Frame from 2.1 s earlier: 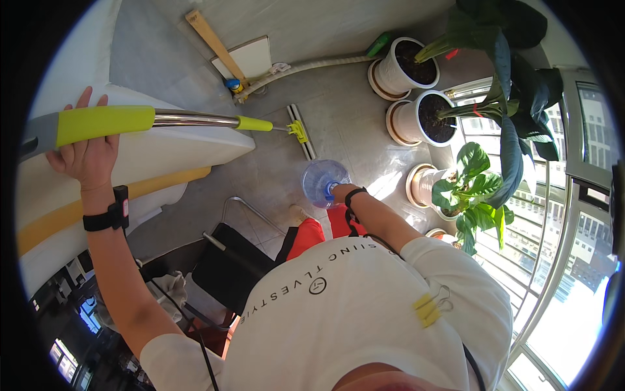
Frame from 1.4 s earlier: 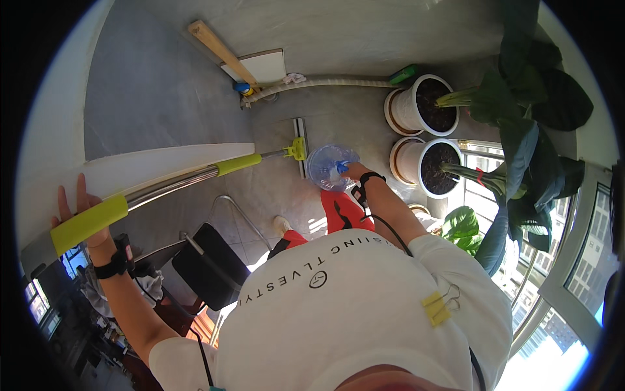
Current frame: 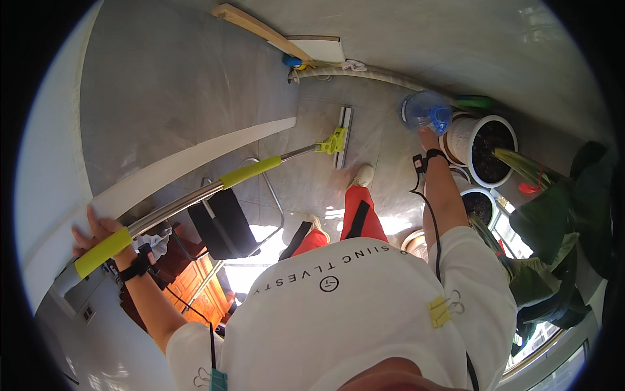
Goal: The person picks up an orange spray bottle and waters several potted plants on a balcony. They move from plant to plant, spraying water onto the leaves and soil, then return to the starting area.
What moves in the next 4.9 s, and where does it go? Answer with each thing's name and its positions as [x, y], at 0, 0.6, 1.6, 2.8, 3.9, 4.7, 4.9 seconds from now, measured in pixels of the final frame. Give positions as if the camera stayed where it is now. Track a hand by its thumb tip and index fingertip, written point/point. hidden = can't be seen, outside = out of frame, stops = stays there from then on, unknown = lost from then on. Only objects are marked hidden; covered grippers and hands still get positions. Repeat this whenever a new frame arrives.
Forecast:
green-handled sponge mop: [217, 186] [229, 134] [278, 156] stops
left hand: [98, 217]/[90, 204] [136, 198]/[134, 188] [312, 248]/[323, 241] [217, 217]/[219, 208] [341, 257]/[347, 248] [361, 334]/[363, 332] [344, 350]/[345, 348]
right hand: [417, 132]/[420, 129] [405, 227]/[407, 221] [332, 324]/[337, 321] [347, 307]/[350, 301] [270, 351]/[274, 348] [263, 362]/[265, 359] [256, 357]/[258, 355]

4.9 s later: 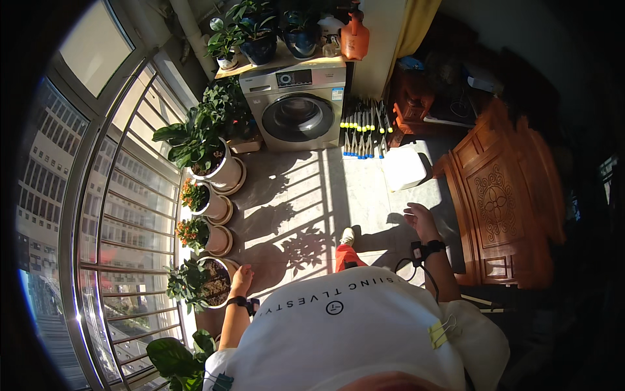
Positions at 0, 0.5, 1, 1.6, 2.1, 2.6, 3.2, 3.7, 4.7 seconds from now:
orange pump spray bottle: [354, 38] [354, 38] [354, 38] [370, 38] [353, 96] [352, 158] [360, 182] [352, 158] [355, 149]
left hand: [249, 269]/[249, 265] [266, 254]/[267, 253] [255, 176]/[256, 175] [316, 216]/[313, 216] [347, 80]/[335, 63] [326, 120]/[326, 124] [340, 166]/[337, 171] [339, 124]/[335, 131] [342, 117]/[336, 120]
right hand: [413, 206]/[408, 204] [375, 92]/[371, 92] [359, 33]/[361, 33] [375, 21]/[376, 25] [364, 84]/[358, 86] [357, 146]/[350, 148] [352, 162]/[362, 173] [349, 148]/[355, 160] [352, 140]/[358, 152]

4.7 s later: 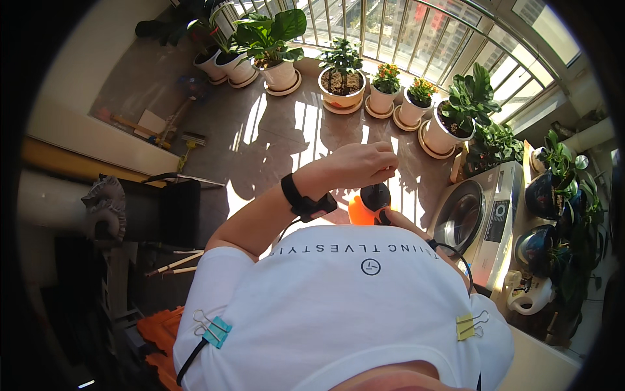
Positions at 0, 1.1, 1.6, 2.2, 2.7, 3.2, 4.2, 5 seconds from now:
left hand: [390, 174]/[391, 167] [377, 196]/[378, 186] [376, 191]/[371, 184] [387, 196]/[385, 190] [387, 201]/[390, 195] [387, 196]/[390, 190] [384, 191]/[385, 185] [397, 170]/[405, 164]

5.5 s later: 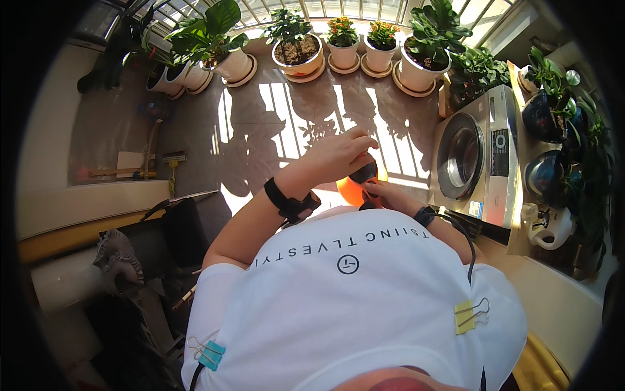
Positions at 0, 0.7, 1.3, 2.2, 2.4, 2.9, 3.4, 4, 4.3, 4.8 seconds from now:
orange pump spray bottle: [360, 182] [393, 167] [403, 160] [369, 59] [370, 54] [396, 46] [398, 15] [371, 35] [365, 51] [359, 45]
left hand: [369, 158]/[372, 148] [383, 154]/[390, 141] [395, 149]/[387, 145] [344, 50]/[347, 43] [350, 42]/[352, 39] [382, 38]/[378, 33] outside [371, 13]/[366, 15] [364, 33]/[360, 35] [355, 11]/[352, 14]
right hand: [365, 183]/[360, 190] [375, 194]/[376, 203] [386, 179]/[385, 186] [352, 71]/[363, 79] [362, 70]/[369, 76] [388, 56]/[390, 61] [400, 43]/[398, 47] [378, 46]/[381, 52] [368, 56]/[369, 64] [367, 56]/[367, 61]

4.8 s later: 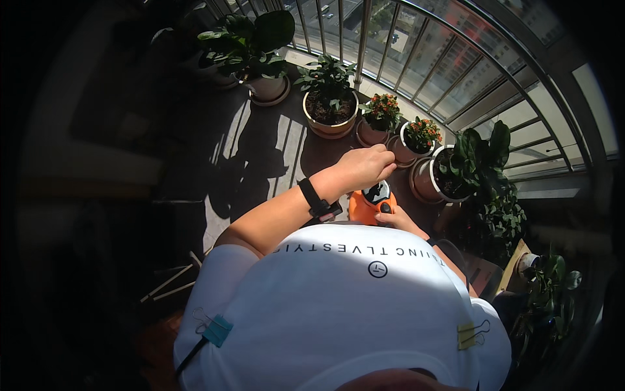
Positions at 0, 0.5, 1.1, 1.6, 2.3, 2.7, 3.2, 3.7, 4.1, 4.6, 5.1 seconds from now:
orange pump spray bottle: [372, 203] [372, 201] [372, 201] [373, 203] [376, 210] [380, 211] stops
left hand: [393, 166]/[388, 164] [400, 159]/[394, 155] [392, 175]/[392, 168] [389, 179]/[395, 172] [392, 185]/[393, 178] [402, 187]/[406, 178] [397, 198]/[401, 190] [392, 202]/[396, 194] [409, 188]/[402, 178] [414, 188]/[408, 178] [402, 201]/[397, 195]

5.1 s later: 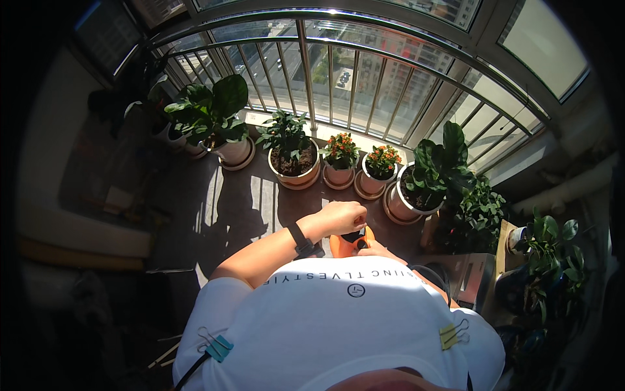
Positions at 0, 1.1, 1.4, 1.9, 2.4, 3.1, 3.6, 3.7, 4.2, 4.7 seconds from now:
orange pump spray bottle: [351, 240] [352, 236] [350, 231] [352, 232] [351, 235] [353, 232] [354, 235] [355, 232] [367, 239] [432, 225]
left hand: [366, 222]/[360, 218] [361, 223]/[360, 215] [368, 188]/[365, 183] [366, 201]/[365, 196] [365, 214]/[364, 207] [373, 194]/[369, 189] [368, 214]/[368, 208] [373, 195]/[372, 190] [376, 224]/[383, 216] [379, 197]/[387, 180]
right hand: [356, 254]/[353, 250] [354, 250]/[351, 245] [356, 247]/[352, 242] [356, 248]/[352, 243] [355, 247]/[350, 240] [359, 246]/[355, 240] [358, 246]/[354, 242] [359, 245]/[355, 241] [366, 247]/[363, 242] [447, 226]/[432, 232]

